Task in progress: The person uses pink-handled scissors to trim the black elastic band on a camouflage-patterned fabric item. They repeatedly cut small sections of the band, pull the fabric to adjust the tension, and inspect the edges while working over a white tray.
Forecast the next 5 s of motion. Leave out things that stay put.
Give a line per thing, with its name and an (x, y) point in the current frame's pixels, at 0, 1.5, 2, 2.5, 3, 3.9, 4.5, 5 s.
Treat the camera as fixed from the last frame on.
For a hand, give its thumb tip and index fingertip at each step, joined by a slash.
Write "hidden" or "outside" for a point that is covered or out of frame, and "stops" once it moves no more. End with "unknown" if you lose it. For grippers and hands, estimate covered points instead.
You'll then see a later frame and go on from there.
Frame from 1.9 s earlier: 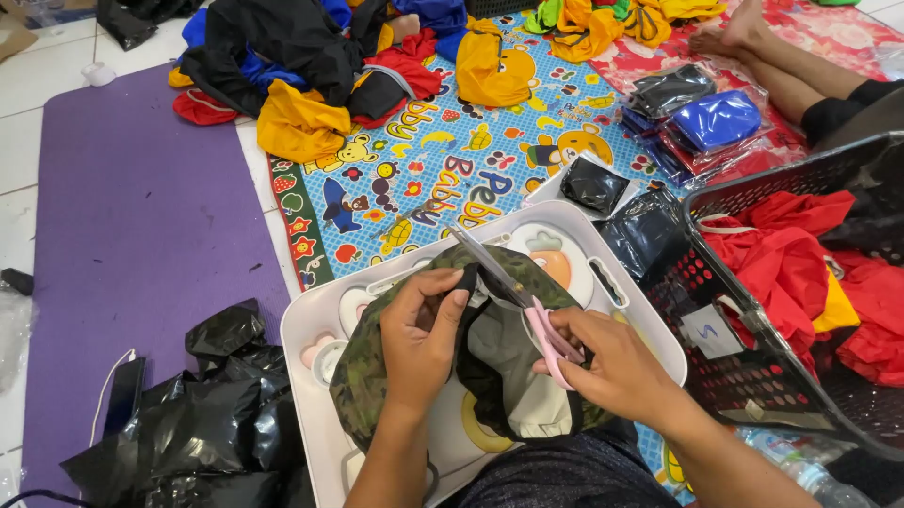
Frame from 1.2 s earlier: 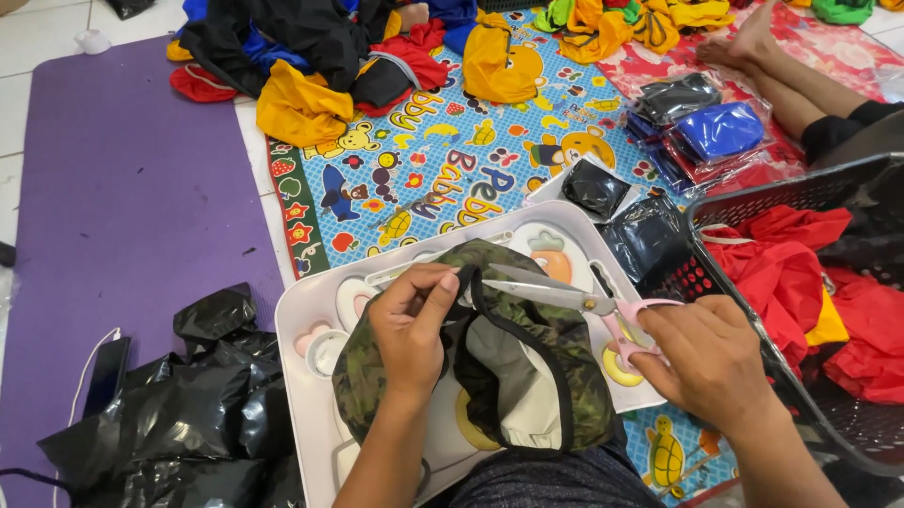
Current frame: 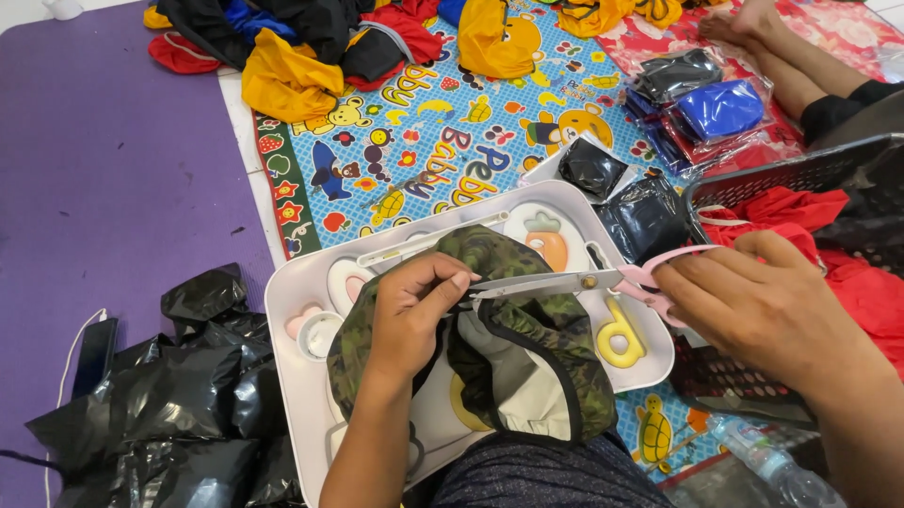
pink-handled scissors: (593, 281) (590, 288) (585, 291) (585, 286) (595, 290) (574, 302) (625, 260) (622, 281)
left hand: (461, 280)/(471, 285) (466, 286)/(478, 290) (467, 288)/(479, 294) (465, 287)/(478, 294) (460, 285)/(475, 291) (463, 291)/(476, 297) (459, 282)/(471, 287) (470, 298)/(473, 284)
right hand: (665, 303)/(660, 269) (661, 325)/(652, 281) (657, 327)/(645, 285) (657, 313)/(648, 281) (665, 332)/(647, 286) (642, 341)/(621, 303) (652, 340)/(649, 274) (637, 366)/(638, 294)

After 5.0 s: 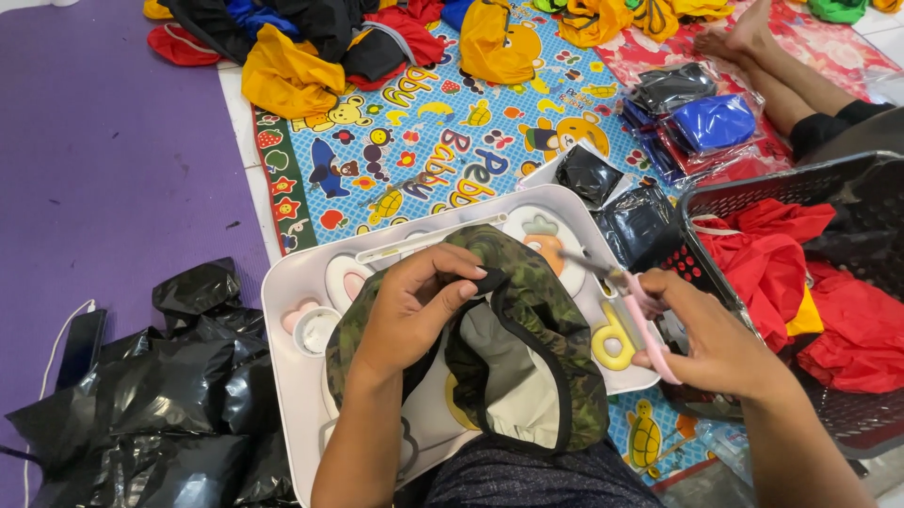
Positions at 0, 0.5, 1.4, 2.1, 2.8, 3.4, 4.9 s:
pink-handled scissors: (619, 282) (594, 295) (620, 294) (607, 274) (648, 251) (620, 270) (753, 260)
camouflage fabric cover with black elastic band: (473, 336) (472, 329) (470, 335) (487, 332) (521, 302) (542, 288) (494, 311)
left hand: (472, 294)/(476, 280) (473, 295)/(464, 265) (465, 287)/(464, 258) (455, 264)/(473, 252) (459, 235)/(465, 247) (522, 261)/(523, 224) (556, 309)/(550, 292)
right hand: (633, 365)/(634, 295) (640, 358)/(646, 309) (663, 345)/(665, 317) (635, 328)/(652, 289) (647, 300)/(662, 278) (614, 313)/(626, 303) (555, 252)/(553, 248)

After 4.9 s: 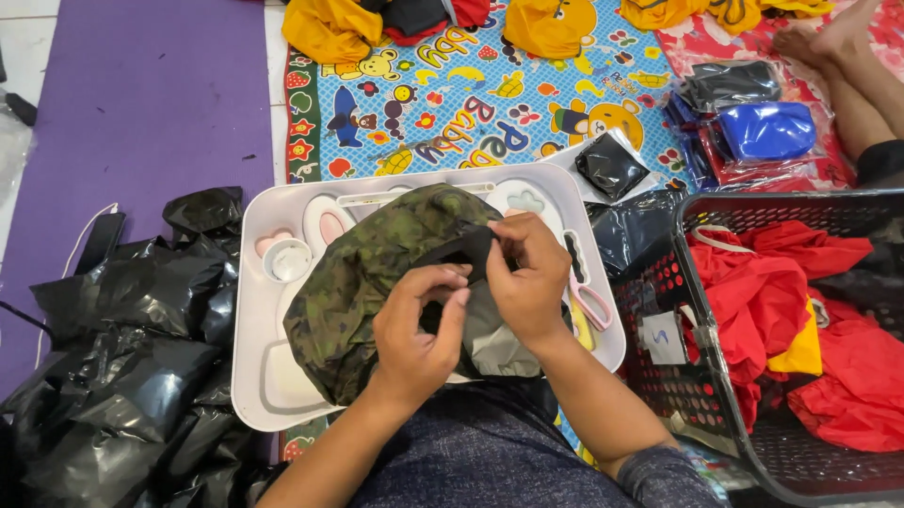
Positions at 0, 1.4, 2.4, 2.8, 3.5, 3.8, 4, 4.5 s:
camouflage fabric cover with black elastic band: (410, 275) (420, 261) (426, 260) (428, 265) stops
left hand: (465, 286)/(460, 269) (425, 268)/(418, 265) (452, 289)/(435, 252) (447, 295)/(433, 250) (432, 274)/(417, 250) (444, 289)/(422, 248) (442, 284)/(419, 250) (450, 291)/(423, 248)
right hand: (496, 233)/(489, 228) (477, 278)/(466, 276) (459, 287)/(460, 274) (478, 270)/(470, 260) (472, 272)/(462, 267) (453, 286)/(454, 275) (459, 280)/(452, 276) (465, 275)/(453, 278)

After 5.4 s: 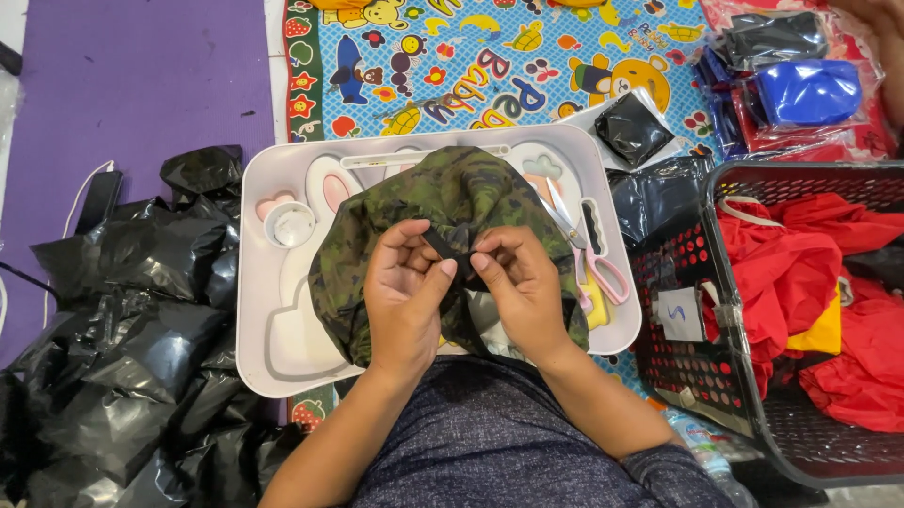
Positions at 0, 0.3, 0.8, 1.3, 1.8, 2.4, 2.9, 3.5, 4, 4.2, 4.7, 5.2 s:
pink-handled scissors: (578, 241) (578, 241) (578, 241) (578, 241) (578, 241) (584, 244) (585, 246) (623, 257) (527, 329) (522, 313) (525, 305) (513, 302)
camouflage fabric cover with black elastic band: (444, 243) (444, 243) (443, 243) (444, 243) (458, 249) (464, 240) (457, 242) (449, 236) (445, 237) stops
left hand: (453, 262)/(427, 224) (454, 263)/(426, 224) (452, 263)/(428, 225) (456, 267)/(429, 226) (465, 242)/(431, 191) (455, 214)/(425, 160) (439, 204)/(410, 158) (455, 212)/(425, 165) (457, 224)/(418, 164) (453, 226)/(416, 168) (455, 232)/(423, 175) (456, 236)/(423, 179)
right hand: (475, 255)/(476, 253) (473, 256)/(474, 254) (476, 255)/(476, 254) (476, 254)/(478, 252) (483, 221)/(477, 215) (594, 288)/(606, 275) (590, 302)/(607, 277) (626, 318)/(644, 300) (603, 381)/(546, 369) (594, 368)/(539, 349) (600, 349)/(539, 329) (568, 358)/(530, 334)

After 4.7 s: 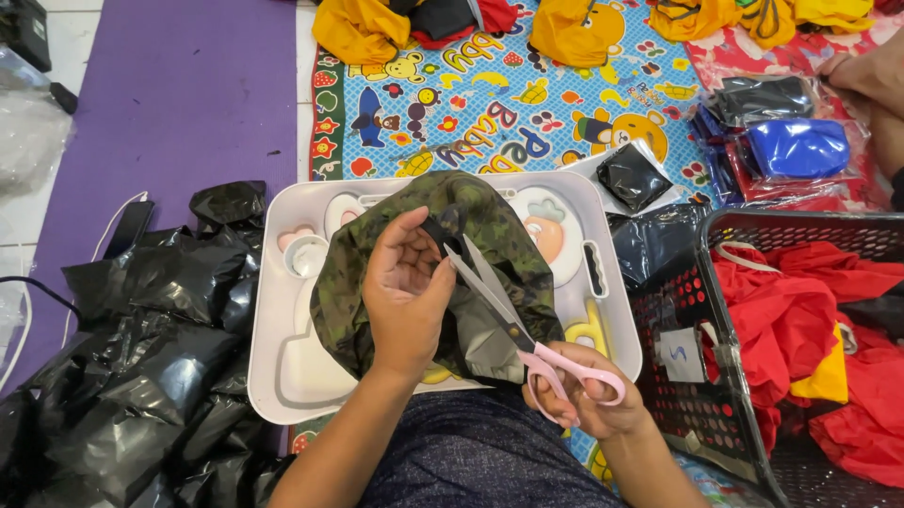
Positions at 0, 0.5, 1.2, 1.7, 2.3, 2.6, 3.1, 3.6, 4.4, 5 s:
pink-handled scissors: (520, 334) (508, 332) (541, 302) (524, 296) (516, 294) (509, 294) (506, 297) (501, 299) (497, 305) (502, 312)
camouflage fabric cover with black elastic band: (441, 274) (441, 274) (432, 274) (418, 279) (407, 283) (404, 285) (403, 286) (401, 286) stops
left hand: (455, 266)/(428, 214) (456, 270)/(428, 217) (442, 265)/(413, 210) (449, 267)/(415, 215) (447, 268)/(415, 220) (446, 267)/(411, 221) (441, 269)/(410, 223) (441, 271)/(410, 225) (438, 272)/(406, 229) (419, 263)/(394, 223)
right hand: (591, 381)/(533, 363) (561, 390)/(525, 368) (542, 371)/(560, 324) (551, 352)/(562, 323) (551, 348)/(554, 319) (546, 342)/(545, 319) (540, 348)/(543, 324) (535, 349)/(536, 326) (524, 352)/(527, 336) (531, 360)/(538, 338)

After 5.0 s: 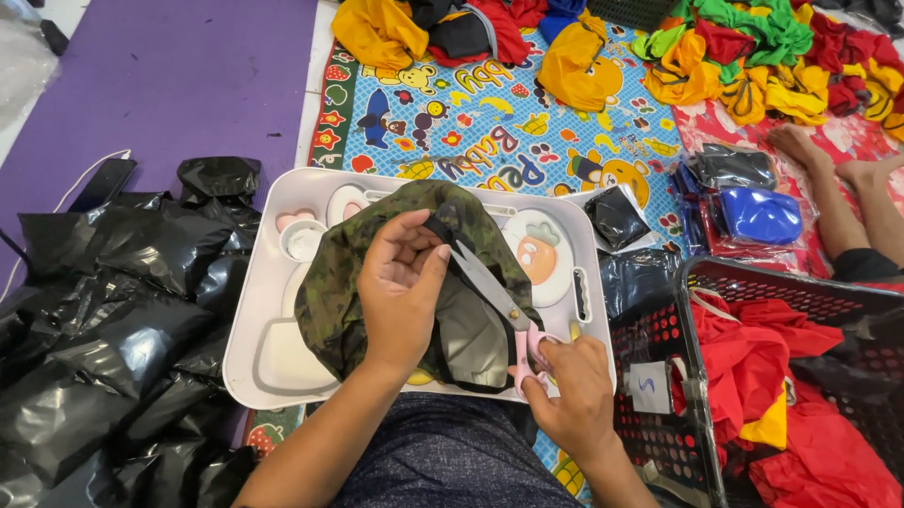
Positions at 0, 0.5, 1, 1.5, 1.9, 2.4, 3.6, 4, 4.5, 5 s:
pink-handled scissors: (516, 316) (515, 307) (518, 306) (528, 306) (533, 304) (528, 306) (598, 300) (609, 284) stops
camouflage fabric cover with black elastic band: (420, 279) (419, 280) (424, 286) (422, 286) (423, 285) (420, 285) (430, 269) (444, 271) (455, 263) (443, 270)
left hand: (446, 256)/(429, 214) (445, 256)/(430, 220) (448, 261)/(435, 223) (441, 256)/(429, 219) (420, 242)/(419, 222) (439, 262)/(424, 219) (400, 236)/(381, 209) (424, 258)/(401, 219) (419, 277)/(417, 253) (380, 279)/(398, 272)
right hand: (525, 370)/(537, 348) (532, 362)/(537, 337) (538, 361)/(541, 335) (532, 372)/(538, 348) (543, 366)/(546, 338) (540, 370)/(540, 340) (607, 357)/(612, 339) (590, 315)/(598, 302) (492, 292)/(499, 279) (484, 301)/(474, 295)

